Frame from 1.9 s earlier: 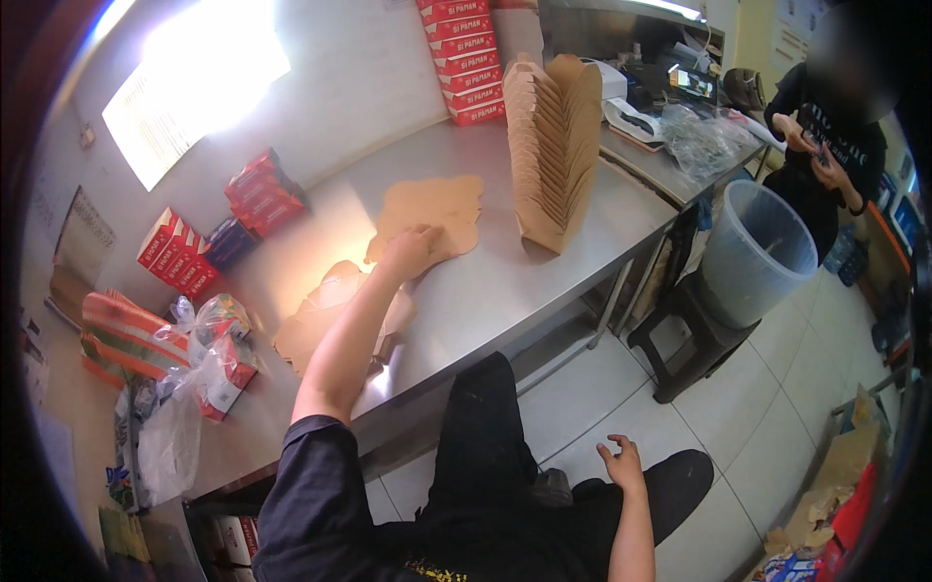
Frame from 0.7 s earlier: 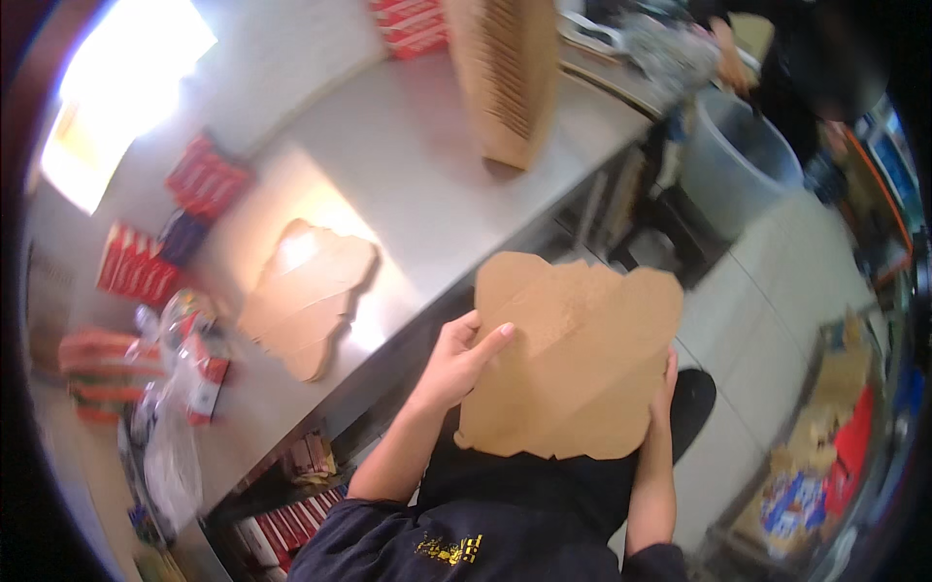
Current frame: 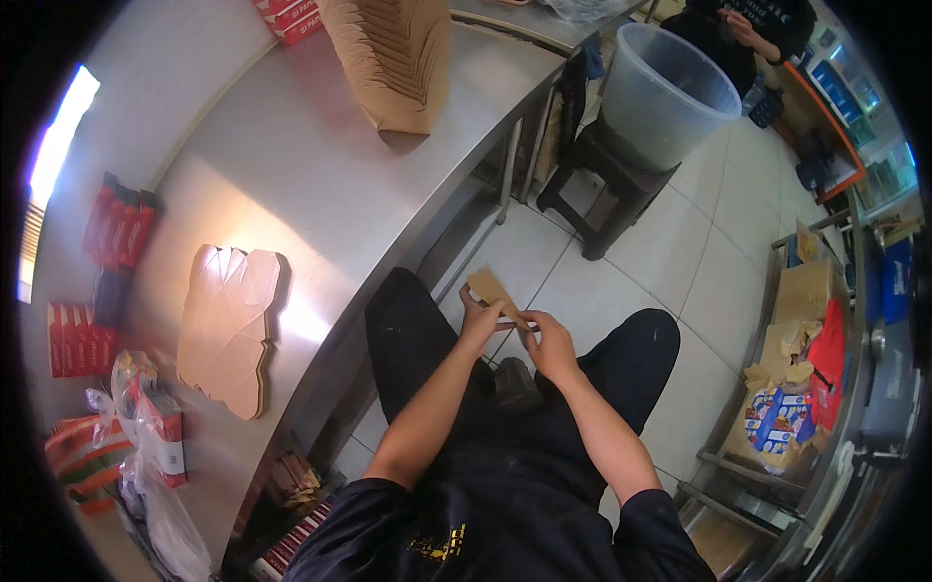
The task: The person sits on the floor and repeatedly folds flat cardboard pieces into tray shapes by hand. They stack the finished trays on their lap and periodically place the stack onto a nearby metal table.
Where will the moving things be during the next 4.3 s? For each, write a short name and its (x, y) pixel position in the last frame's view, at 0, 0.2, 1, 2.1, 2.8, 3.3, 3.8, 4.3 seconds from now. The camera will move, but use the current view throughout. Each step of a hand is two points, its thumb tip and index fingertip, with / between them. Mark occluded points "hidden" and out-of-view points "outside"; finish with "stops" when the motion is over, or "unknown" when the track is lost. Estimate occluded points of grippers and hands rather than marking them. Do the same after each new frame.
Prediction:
brown die-cut cardboard tray piece: (497, 297) (527, 333) (545, 295) (533, 314) (524, 303) (535, 324) (528, 313) (543, 334)
left hand: (507, 294)/(481, 282) (517, 296)/(490, 264) (546, 339)/(542, 323) (510, 289)/(505, 294) (535, 325)/(534, 292) (527, 310)/(521, 306) (499, 291)/(486, 281) (535, 327)/(532, 314)
right hand: (522, 333)/(522, 311) (554, 323)/(551, 318) (546, 310)/(547, 298) (534, 323)/(541, 315) (542, 320)/(543, 311) (545, 318)/(565, 307) (544, 319)/(552, 317) (540, 324)/(543, 316)

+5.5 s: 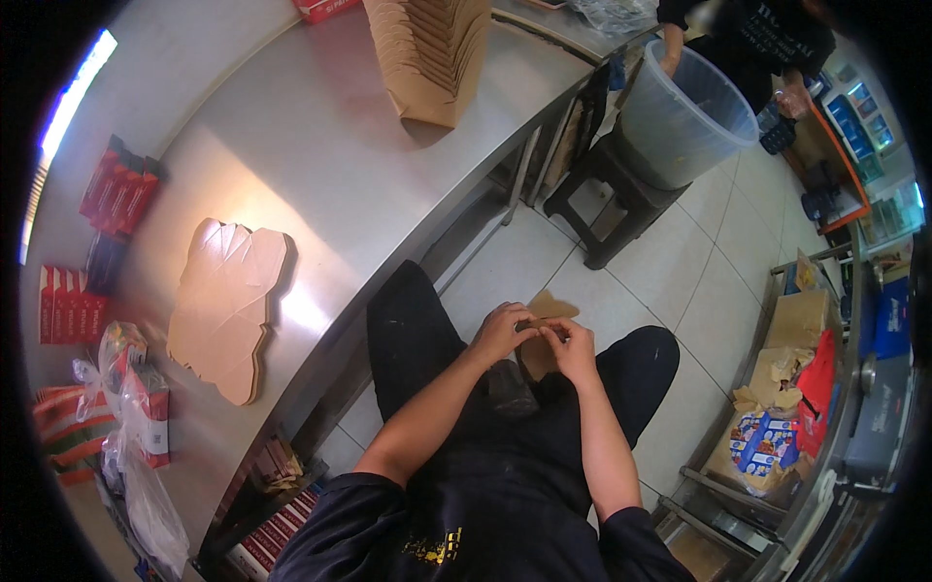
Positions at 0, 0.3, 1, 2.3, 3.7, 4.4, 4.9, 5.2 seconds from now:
brown die-cut cardboard tray piece: (542, 335) (540, 319) (545, 298) (521, 300) (524, 305) (526, 302) (525, 341) (527, 337)
left hand: (536, 334)/(535, 319) (520, 301)/(510, 302) (528, 315)/(520, 310) (524, 304)/(525, 294) (524, 301)/(531, 300) (514, 305)/(535, 301) (528, 311)/(540, 321) (519, 298)/(538, 309)
right hand: (545, 328)/(549, 321) (548, 330)/(562, 323) (574, 310)/(586, 295) (534, 329)/(540, 322) (541, 321)/(550, 326) (540, 324)/(551, 314) (541, 319)/(548, 310) (560, 310)/(563, 313)

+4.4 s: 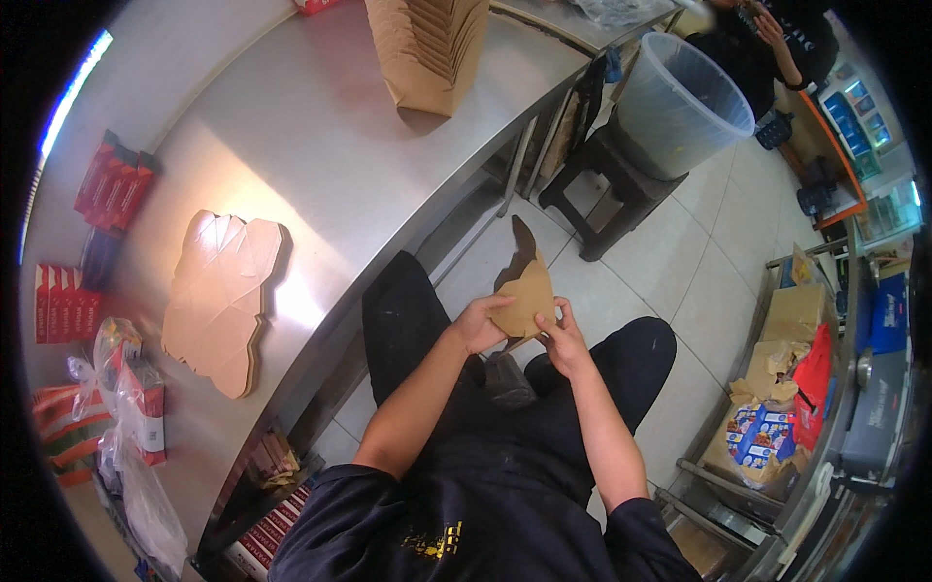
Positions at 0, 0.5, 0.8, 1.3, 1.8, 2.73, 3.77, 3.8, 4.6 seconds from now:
brown die-cut cardboard tray piece: (523, 292) (522, 332) (524, 328) (522, 327) (517, 324) (513, 327) (519, 345) stops
left hand: (511, 295)/(532, 291) (525, 302)/(537, 312) (516, 288)/(535, 299) (530, 318)/(533, 307) (530, 313)/(529, 307) (524, 314)/(529, 309) (524, 324)/(533, 320) (525, 326)/(533, 321) (520, 319)/(540, 324)
right hand: (537, 314)/(548, 305) (538, 309)/(545, 300) (557, 300)/(560, 303) (552, 305)/(555, 306) (536, 309)/(546, 306) (539, 307)/(543, 306) (544, 327)/(546, 324) (545, 328)/(547, 325) (537, 316)/(526, 301)

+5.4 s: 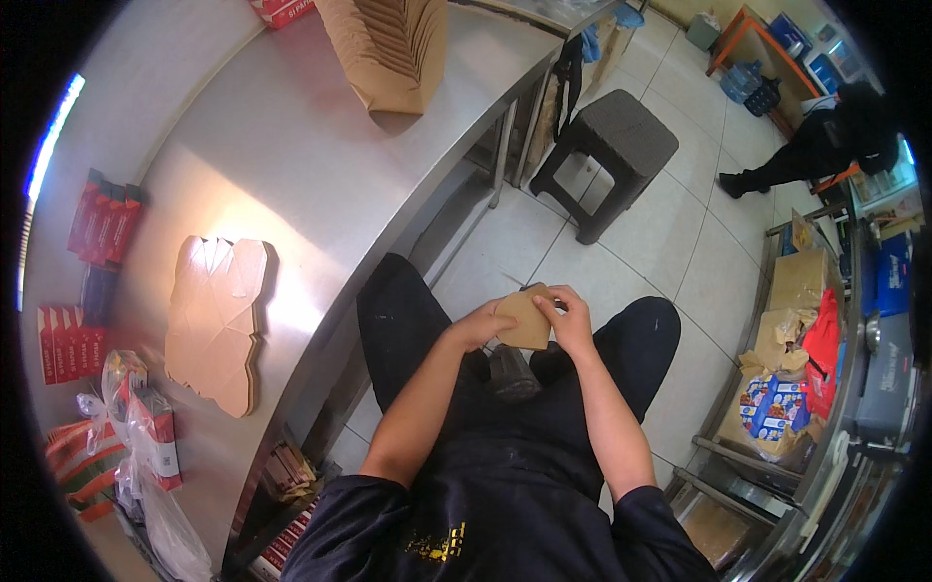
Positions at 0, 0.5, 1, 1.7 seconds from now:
brown die-cut cardboard tray piece: (523, 319) (509, 292) (515, 286) (520, 288)
left hand: (520, 323)/(527, 304) (508, 288)/(510, 284) (516, 287)/(518, 289) (513, 284)/(528, 284)
right hand: (535, 300)/(538, 293) (522, 314)/(524, 308) (530, 304)/(541, 310) (537, 297)/(548, 285)

